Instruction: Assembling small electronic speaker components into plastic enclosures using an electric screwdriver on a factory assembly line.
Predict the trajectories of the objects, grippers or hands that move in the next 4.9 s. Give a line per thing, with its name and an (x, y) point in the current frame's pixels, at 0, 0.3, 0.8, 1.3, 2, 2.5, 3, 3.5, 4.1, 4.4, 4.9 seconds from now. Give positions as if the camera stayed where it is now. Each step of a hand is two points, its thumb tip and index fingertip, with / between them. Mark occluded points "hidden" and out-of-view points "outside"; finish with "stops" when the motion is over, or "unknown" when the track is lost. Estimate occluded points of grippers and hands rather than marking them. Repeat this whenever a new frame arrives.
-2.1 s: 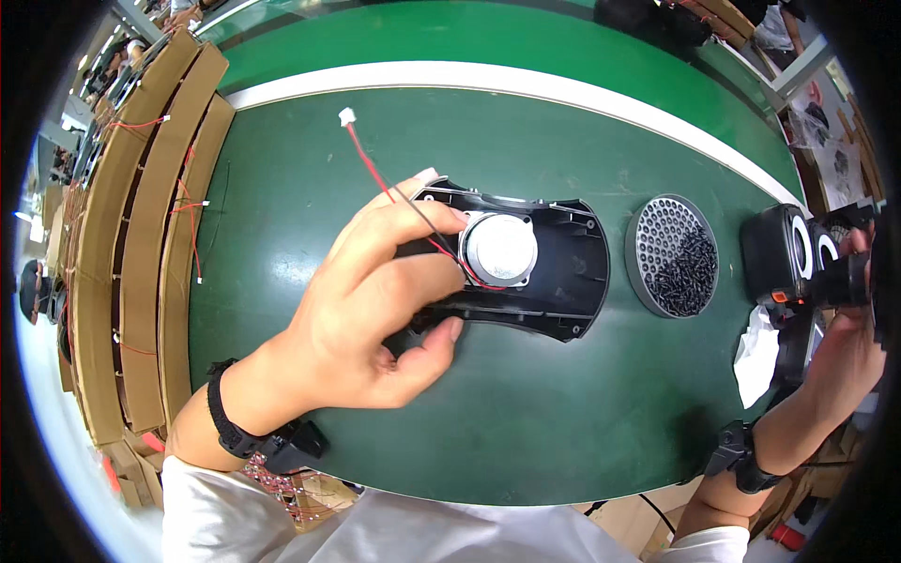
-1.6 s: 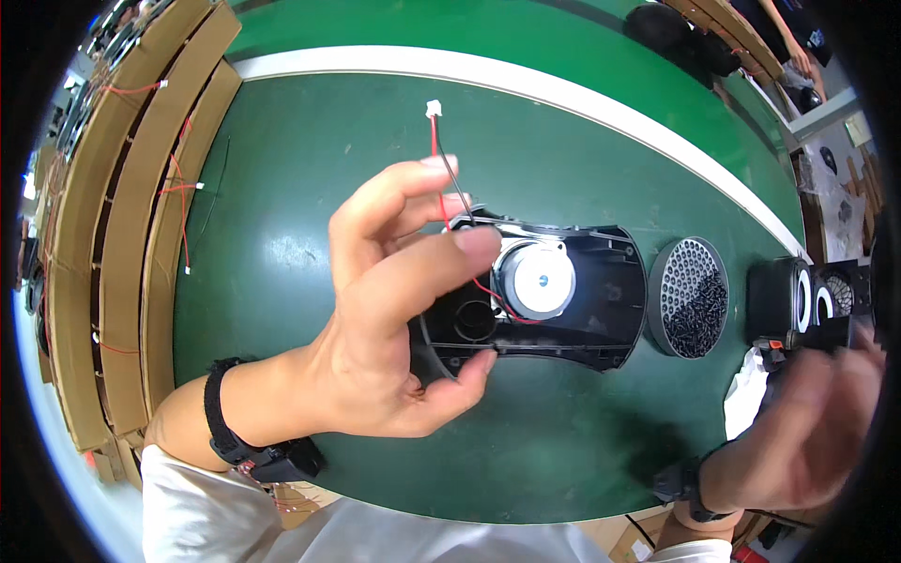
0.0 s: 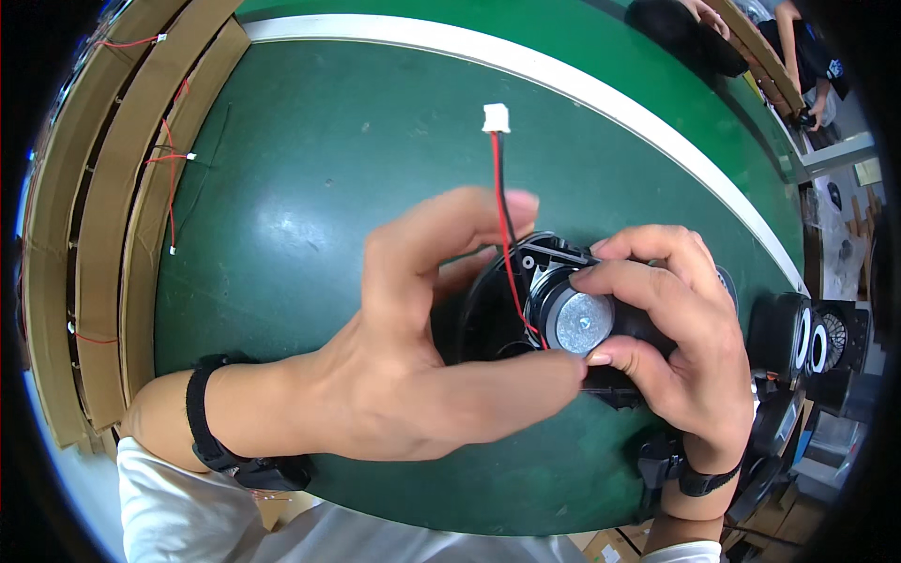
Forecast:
black plastic speaker enclosure with silver driver: (570, 317) (573, 316) (564, 313) (559, 312) (538, 300) (546, 303) (548, 301) (568, 311) (601, 312) stops
dark gray electric screwdriver: (853, 385) (853, 385) (853, 385) (853, 385) (830, 364) (811, 350) (808, 339) (817, 440) (759, 399) (746, 397) (730, 416)
left hand: (524, 378)/(561, 351) (517, 372)/(581, 327) (512, 376)/(571, 322) (506, 370)/(551, 315) (478, 344)/(543, 301) (478, 347)/(553, 305) (479, 345)/(554, 303) (508, 367)/(572, 302) (522, 368)/(610, 318) (540, 384)/(636, 322) (533, 365)/(611, 313)
right hand: (586, 363)/(600, 282) (588, 358)/(598, 280) (610, 335)/(589, 276) (838, 389)/(844, 371) (861, 333)/(858, 283) (830, 312)/(827, 271) (829, 304)/(826, 260) unknown

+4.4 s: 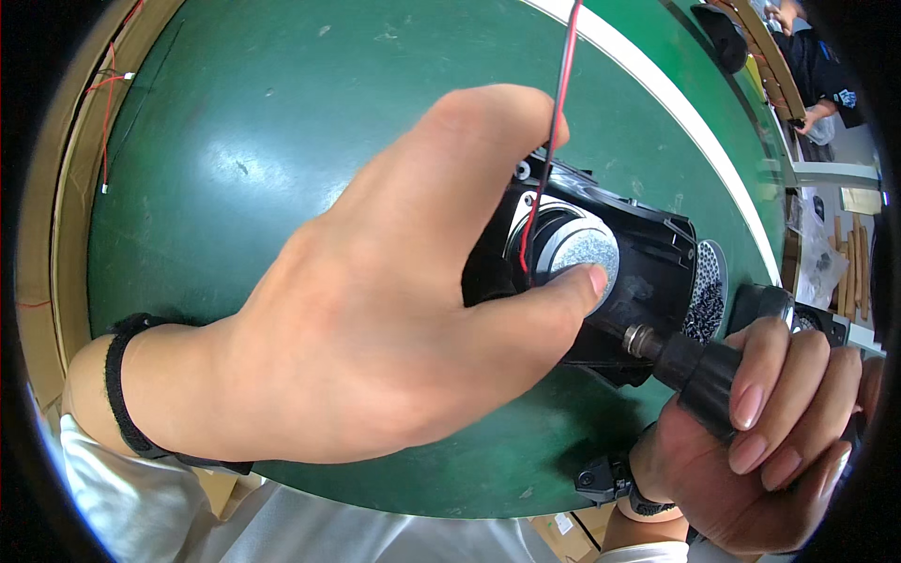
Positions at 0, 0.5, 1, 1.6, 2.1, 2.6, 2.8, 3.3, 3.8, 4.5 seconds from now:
black plastic speaker enclosure with silver driver: (583, 270) (579, 271) (567, 270) (719, 320) (663, 299) (584, 267) (585, 269) (601, 275) (571, 259) (587, 280)
dark gray electric screwdriver: (774, 408) (770, 424) (848, 416) (821, 319) (807, 307) (836, 380) (832, 357) (830, 307) (821, 342) hidden
left hand: (493, 355)/(627, 287) (486, 329)/(597, 270) (452, 340)/(546, 282) (455, 327)/(543, 265) (462, 345)/(531, 272) (474, 348)/(570, 284) (488, 342)/(559, 285) (526, 326)/(549, 207) (505, 311)/(524, 211) (502, 321)/(564, 260)

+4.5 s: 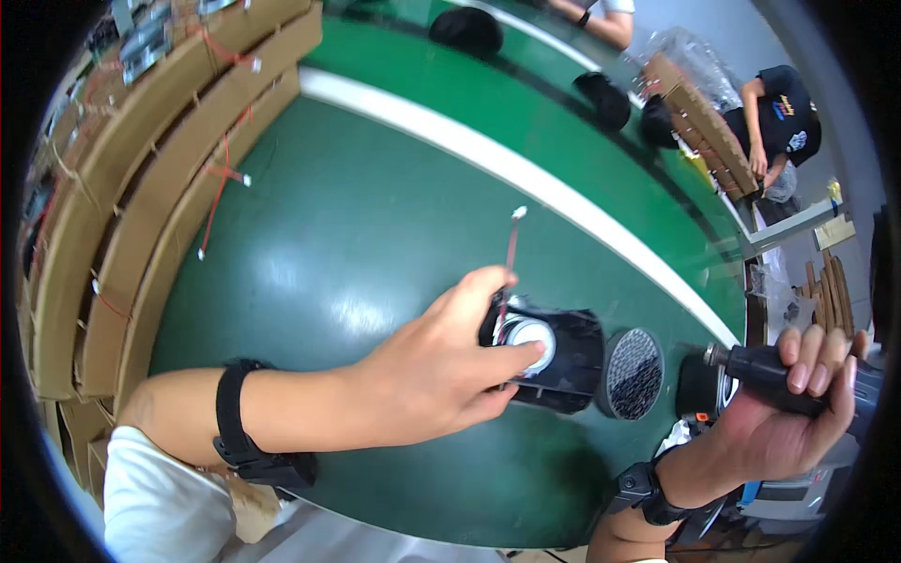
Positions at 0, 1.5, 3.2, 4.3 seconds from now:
black plastic speaker enclosure with silver driver: (542, 355) (705, 86) hidden hidden
black plastic speaker enclosure with silver driver: (657, 122) (635, 102) (532, 379) (542, 382)
dark gray electric screwdriver: (816, 386) (811, 383) (764, 398) hidden
left hand: (504, 394)/(540, 355) (650, 87)/(633, 61) (468, 432)/(470, 378) (473, 427)/(497, 369)
right hand: (847, 381)/(859, 326) (842, 352)/(836, 321) (772, 418)/(782, 398) (540, 422)/(580, 367)

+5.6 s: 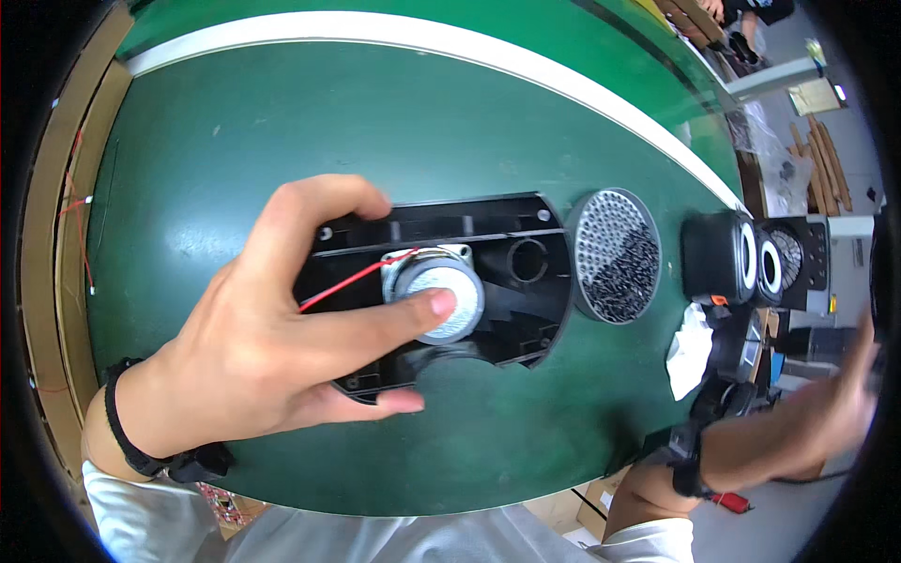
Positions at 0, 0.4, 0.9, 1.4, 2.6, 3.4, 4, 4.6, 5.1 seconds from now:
black plastic speaker enclosure with silver driver: (434, 289) (427, 283) (421, 285) (427, 289) (454, 291) (448, 295) (437, 292) (419, 285) (436, 291)
dark gray electric screwdriver: hidden (839, 209) (755, 211) (743, 209) (701, 370) (651, 374) (834, 285) (755, 195) (809, 255)
left hand: (384, 398)/(431, 318) (371, 374)/(419, 300) (365, 374)/(415, 295) (371, 374)/(424, 298) (409, 360)/(462, 288) (415, 356)/(461, 287) (378, 373)/(434, 312) (358, 369)/(411, 297) (379, 370)/(439, 308)
right hand: (830, 330)/(848, 307) (841, 174)/(829, 166) (798, 146)/(784, 106) (761, 171)/(778, 144) (749, 399)/(757, 421) (743, 415)/(710, 419) (866, 263)/(866, 250) (747, 146)/(759, 118) (858, 248)/(847, 270)

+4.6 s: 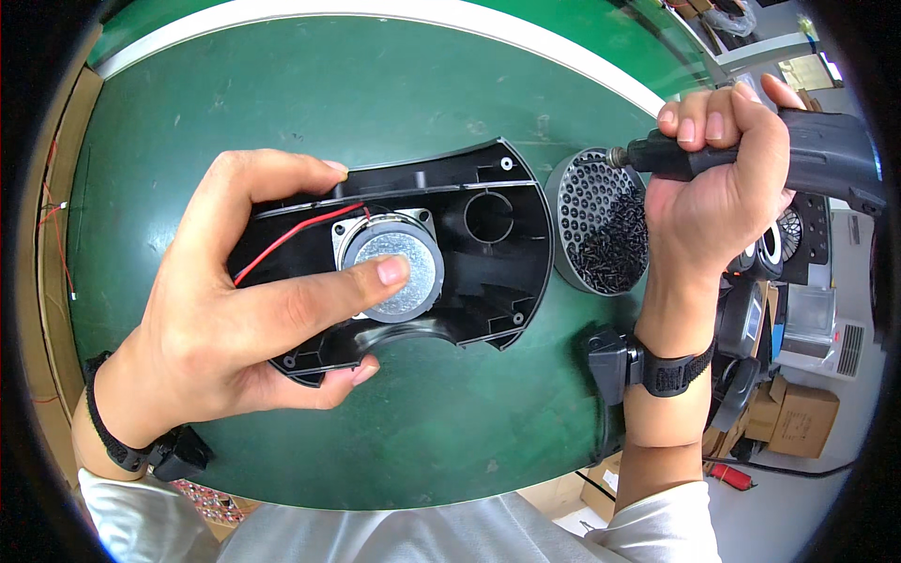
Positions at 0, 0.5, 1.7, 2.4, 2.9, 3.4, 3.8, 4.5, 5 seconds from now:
black plastic speaker enclosure with silver driver: (394, 260) (439, 266) (499, 236) (484, 235) (438, 209) outside outside outside outside
dark gray electric screwdriver: (760, 152) (822, 221) (774, 271) (741, 225) (831, 260) (813, 170) (812, 194) (807, 173) hidden
left hand: (337, 357)/(385, 274) (359, 358)/(417, 283) (374, 364)/(404, 305) (412, 352)/(429, 290) (397, 328)/(429, 226) outside outside outside unknown

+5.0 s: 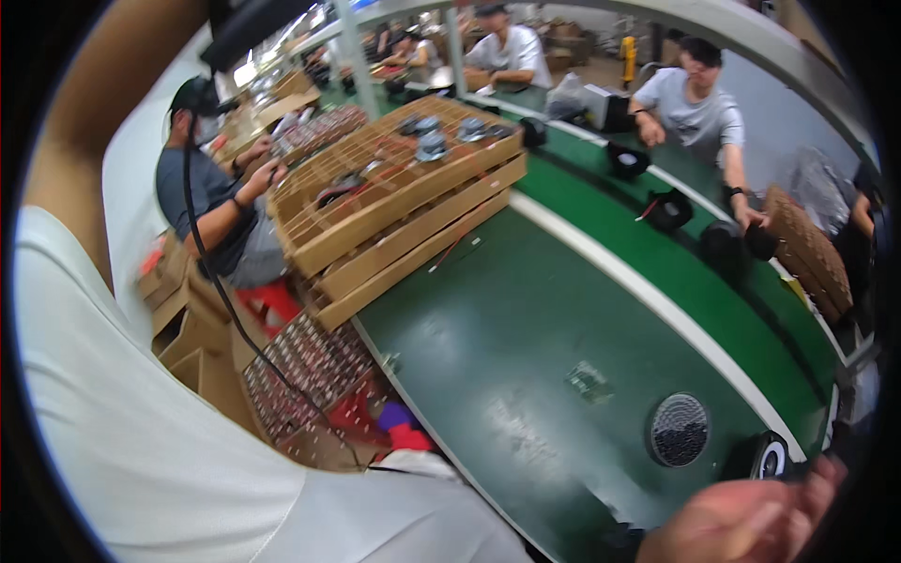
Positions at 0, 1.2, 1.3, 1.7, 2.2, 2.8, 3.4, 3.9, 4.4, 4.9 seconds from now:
left hand: outside/(522, 0) (507, 330)/(502, 326) (521, 330)/(516, 331) (522, 418)/(517, 419) (514, 416)/(515, 419) (524, 410)/(524, 413) (541, 410)/(538, 414) (536, 399)/(533, 400) (599, 360)/(597, 368) (591, 366)/(592, 368)
right hand: (723, 482)/(766, 437) (499, 386)/(498, 377) (516, 411)/(514, 406) outside outside outside (565, 512)/(566, 504) outside/(534, 558) (570, 403)/(571, 408) (563, 417)/(566, 414)

